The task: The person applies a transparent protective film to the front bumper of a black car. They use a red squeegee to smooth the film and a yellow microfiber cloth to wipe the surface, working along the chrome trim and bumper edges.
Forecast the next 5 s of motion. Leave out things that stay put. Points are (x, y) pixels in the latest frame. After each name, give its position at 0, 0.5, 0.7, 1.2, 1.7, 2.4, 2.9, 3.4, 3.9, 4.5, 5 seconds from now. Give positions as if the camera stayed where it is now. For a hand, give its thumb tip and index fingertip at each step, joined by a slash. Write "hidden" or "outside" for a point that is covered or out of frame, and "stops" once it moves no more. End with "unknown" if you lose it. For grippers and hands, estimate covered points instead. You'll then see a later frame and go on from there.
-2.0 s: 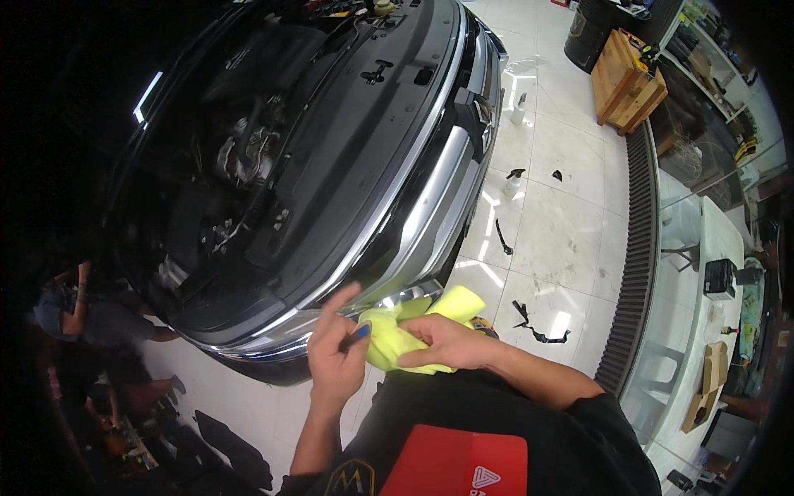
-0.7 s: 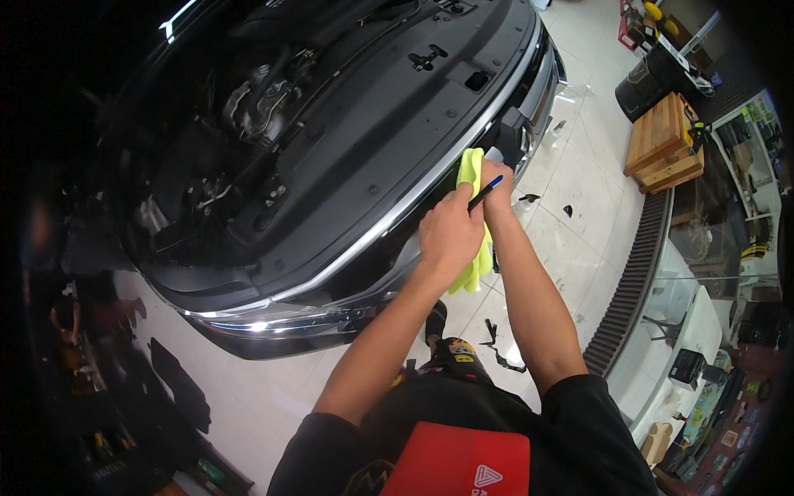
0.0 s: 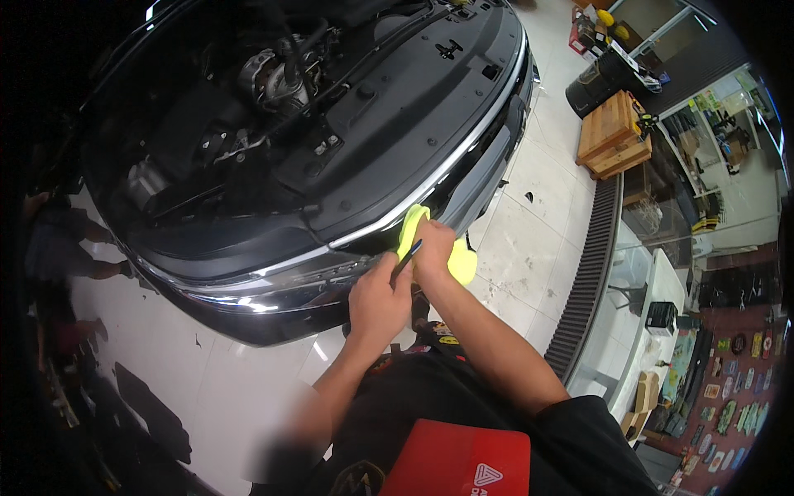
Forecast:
yellow microfiber cloth: (432, 243) (423, 262) (435, 281) (506, 167) (474, 196) (385, 285) (385, 332) (461, 298) (488, 196) (469, 234) (402, 290)
slim black knife with blue tip: (406, 259) (376, 281) (426, 291) (524, 192) (473, 211) (313, 331) (324, 383) (506, 363) (499, 247) (466, 309) (402, 372)
left hand: (409, 264)/(399, 268) (388, 280)/(383, 274) (419, 294)/(421, 277) (522, 201)/(515, 196) (475, 218)/(468, 220) (324, 327)/(326, 330) (347, 380)/(349, 375) (511, 372)/(509, 363) (509, 255)/(504, 244) (470, 317)/(469, 301) (403, 381)/(405, 367)
right hand: (423, 216)/(415, 234) (444, 264)/(444, 259) (461, 291)/(467, 286) (505, 145)/(496, 145) (471, 161)/(465, 167) (374, 240)/(373, 240) (416, 289)/(426, 279) (457, 271)/(446, 260) (489, 156)/(481, 156) (481, 199)/(469, 177) (408, 253)/(395, 236)

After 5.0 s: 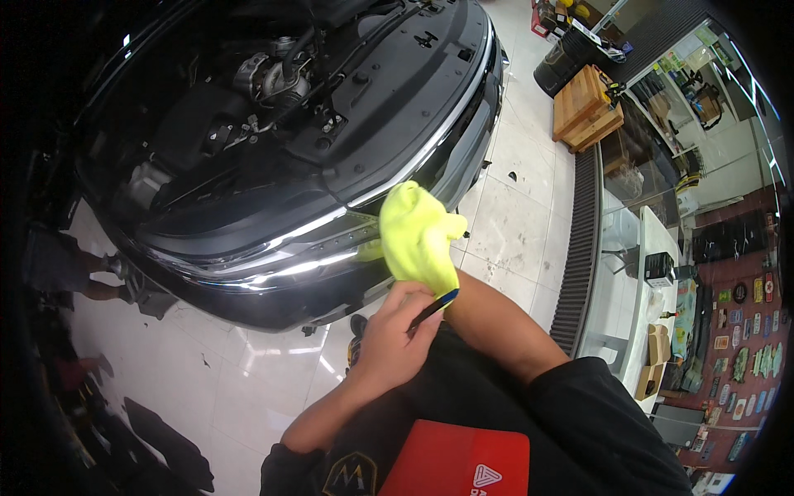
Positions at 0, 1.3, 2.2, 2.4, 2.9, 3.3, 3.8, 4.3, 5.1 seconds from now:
yellow microfiber cloth: (418, 238) (451, 296) (502, 304) (503, 283) (431, 285) (280, 246) (270, 245) stops
red squeegee: (459, 461) (459, 461) (459, 461) (459, 461) (582, 233) (452, 195) (440, 173) (436, 168) (445, 172)
slim black knife with blue tip: (433, 309) (372, 309) (479, 336) (457, 324) (375, 273) (224, 169) (219, 187) stops
left hand: (436, 316)/(435, 304) (383, 309)/(381, 310) (490, 325)/(480, 319) (486, 297)/(479, 289) (398, 279)/(381, 268) (247, 185)/(234, 176) (240, 186)/(229, 176) stops
right hand: (416, 212)/(401, 199) (512, 298)/(503, 293) (513, 284)/(504, 292) (493, 263)/(484, 268) (593, 241)/(587, 224) (453, 212)/(456, 181) (442, 187)/(447, 166) (438, 182)/(442, 165) (445, 182)/(444, 169)

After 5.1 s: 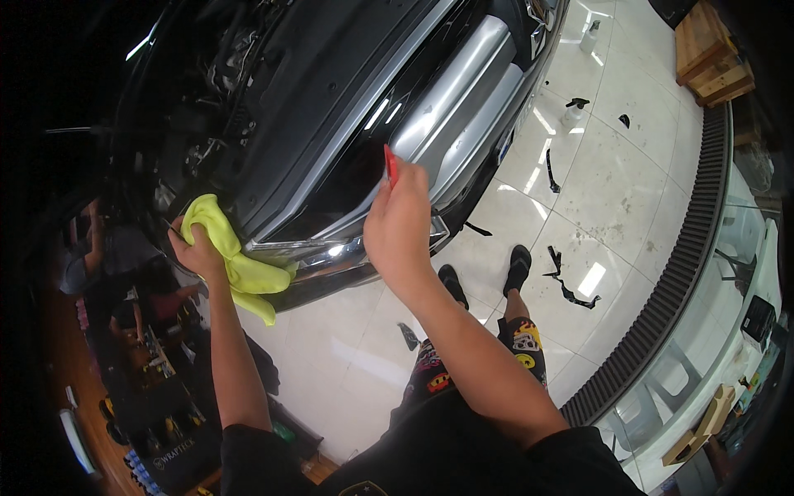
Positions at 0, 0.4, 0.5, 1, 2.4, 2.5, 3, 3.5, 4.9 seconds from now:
yellow microfiber cloth: (236, 260) (238, 261) (238, 261) (238, 255) (370, 224) (384, 200) (564, 124) (505, 50) (485, 357)
red squeegee: (391, 166) (412, 162) (398, 165) (395, 153) (597, 247) (613, 236) (637, 226) (654, 204) (651, 247)
slim black knife with blue tip: (175, 231) (177, 232) (177, 231) (176, 222) hidden hidden (557, 113) (541, 47) hidden
left hand: (192, 224)/(185, 217) (194, 224)/(186, 217) (194, 224)/(187, 217) (196, 221)/(188, 214) (397, 199)/(398, 164) (418, 170)/(417, 133) (542, 122)/(540, 96) (530, 70)/(522, 57) (476, 363)/(465, 355)
right hand: (385, 186)/(394, 159) (397, 173)/(399, 166) (390, 174)/(392, 165) (387, 171)/(392, 155) (615, 240)/(609, 235) (631, 227)/(625, 222) (658, 212)/(651, 206) (662, 196)/(655, 192) (654, 263)/(650, 261)

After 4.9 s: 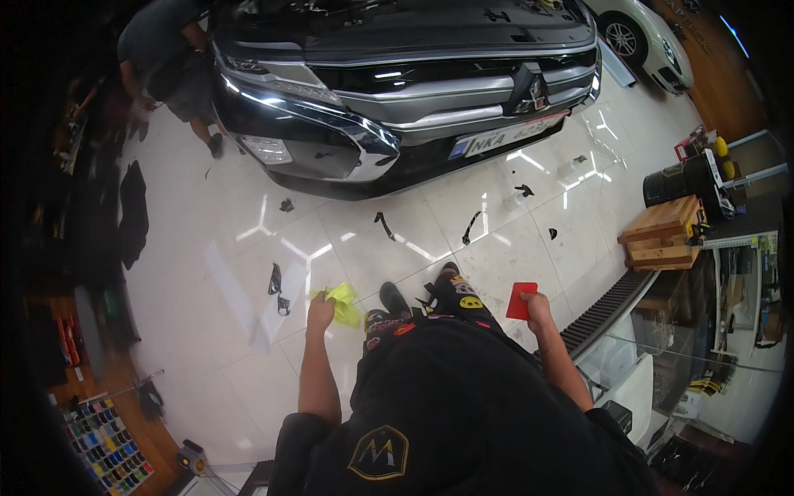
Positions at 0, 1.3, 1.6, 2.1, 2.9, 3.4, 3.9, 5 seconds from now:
yellow microfiber cloth: (342, 304) (423, 297) (420, 286) (420, 288) (440, 273) (462, 262) (392, 240) (390, 245)
red squeegee: (522, 300) (496, 229) (468, 256) (484, 271) (528, 240) (482, 243) (406, 248) (401, 243)
slim black knife with blue tip: hidden hidden hidden (426, 302) (451, 277) (456, 257) hidden hidden
left hand: (334, 300)/(326, 294) (441, 309)/(430, 305) (438, 308)/(428, 307) (436, 304)/(426, 304) (459, 290)/(446, 286) (471, 256)/(460, 256) (404, 251)/(401, 253) (393, 247)/(394, 246)
right hand: (521, 294)/(519, 293) (495, 231)/(493, 229) (471, 256)/(470, 256) (486, 282)/(478, 269) (532, 242)/(527, 240) (486, 242)/(482, 241) (437, 132)/(423, 109) (396, 196)/(389, 168)

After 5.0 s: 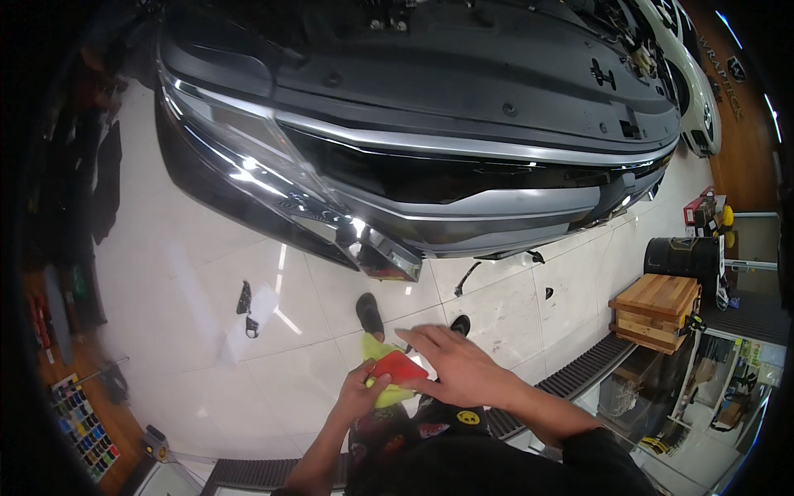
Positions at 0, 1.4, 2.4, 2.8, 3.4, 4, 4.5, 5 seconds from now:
yellow microfiber cloth: (385, 370) (476, 333) (569, 251) (492, 277) (550, 282) (423, 265) (328, 259) (333, 413)
red squeegee: (398, 370) (549, 404) (405, 371) (427, 378) (395, 412) (264, 392) (197, 379) (229, 368)
slim black knife with blue tip: hidden (535, 399) (376, 358) (404, 368) (356, 409) (219, 383) (160, 370) (190, 354)
left hand: (389, 377)/(389, 368) (548, 407)/(542, 396) (399, 371)/(398, 364) (424, 383)/(416, 378) (388, 424)/(385, 412) (255, 398)/(257, 387) (187, 382)/(199, 367) (217, 373)/(228, 363)
right hand: (408, 373)/(405, 325) (460, 360)/(450, 353) (575, 224)/(578, 224) (494, 251)/(499, 248) (547, 240)/(554, 236) (408, 248)/(418, 244) (299, 248)/(307, 227) (323, 398)/(318, 374)

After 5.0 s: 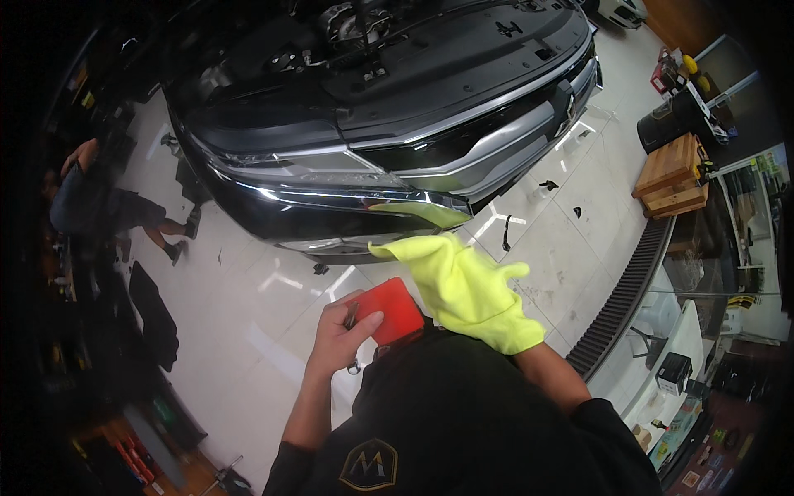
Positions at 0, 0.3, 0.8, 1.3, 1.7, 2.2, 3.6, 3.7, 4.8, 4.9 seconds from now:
yellow microfiber cloth: (469, 290) (502, 274) (465, 259) (443, 285) (508, 285) (554, 216) (439, 54) (438, 52) (423, 51) (423, 51)
red squeegee: (386, 311) (392, 308) (350, 314) (332, 317) (370, 274) (476, 231) (584, 94) (583, 91) (573, 86) (572, 86)
slim black knife with blue tip: (351, 319) (355, 314) (320, 328) (305, 331) (340, 281) (449, 231) (437, 54) (438, 54) (411, 49) (411, 51)
left hand: (379, 317)/(383, 311) (382, 311)/(384, 306) (344, 318)/(348, 317) (324, 322)/(329, 320) (360, 277)/(364, 276) (469, 229)/(465, 232) (450, 61)/(431, 56) (449, 60)/(430, 55) (423, 58)/(409, 54) (422, 58)/(407, 53)
right hand: (458, 286)/(449, 266) (470, 266)/(466, 243) (430, 252)/(430, 228) (431, 294)/(422, 278) (508, 297)/(502, 285) (558, 216)/(551, 215) (595, 103)/(588, 92) (593, 101)/(586, 89) (580, 89)/(572, 76) (579, 89)/(571, 76)

